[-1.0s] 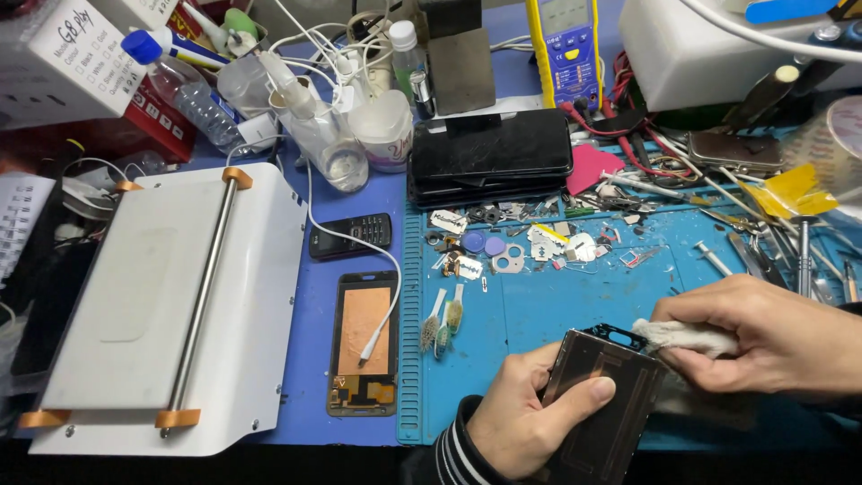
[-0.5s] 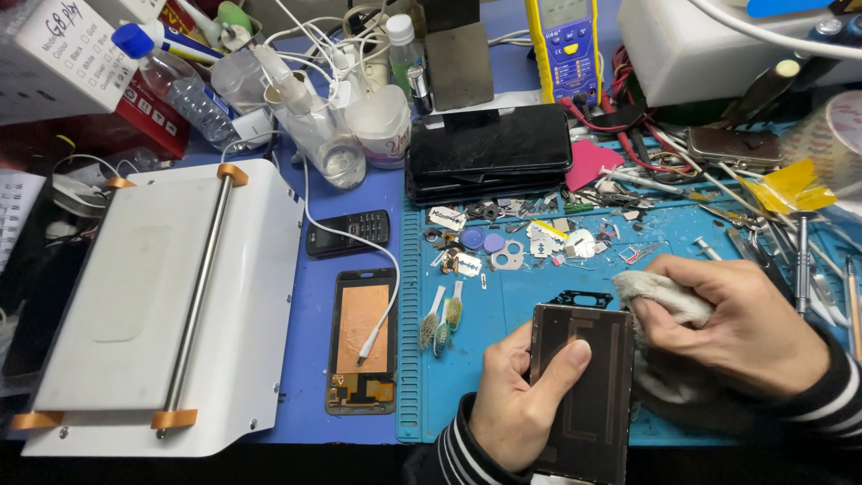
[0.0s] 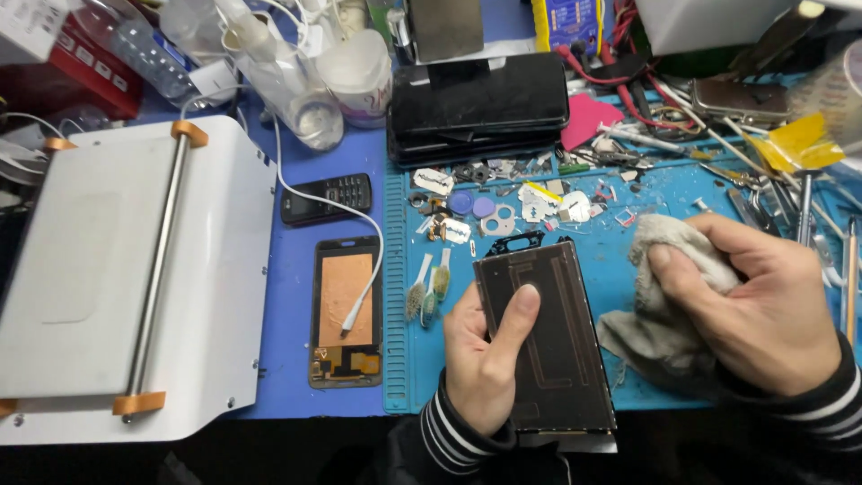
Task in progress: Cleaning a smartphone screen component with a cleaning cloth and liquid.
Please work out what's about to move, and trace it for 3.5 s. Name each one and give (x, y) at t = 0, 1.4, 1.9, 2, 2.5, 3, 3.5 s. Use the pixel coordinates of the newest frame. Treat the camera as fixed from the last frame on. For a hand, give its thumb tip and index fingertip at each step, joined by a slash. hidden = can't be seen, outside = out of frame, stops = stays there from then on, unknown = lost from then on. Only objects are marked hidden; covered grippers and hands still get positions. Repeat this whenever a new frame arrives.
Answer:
black smartphone display panel: (545, 345) (533, 341) (541, 354) (541, 355) (520, 332) (487, 317) (487, 315)
off-white cleaning cloth: (663, 303) (626, 326) (623, 313) (623, 313) (619, 344) (618, 426) (638, 388)
left hand: (530, 297)/(537, 294) (514, 297)/(524, 284) (532, 313)/(541, 302) (533, 312)/(540, 299) (503, 297)/(507, 286) (454, 288)/(461, 269) (457, 288)/(462, 268)
right hand: (657, 263)/(655, 253) (606, 289)/(595, 276) (593, 269)/(585, 261) (590, 271)/(583, 261) (588, 344)/(589, 336) (614, 435)/(603, 425) (614, 367)/(607, 359)

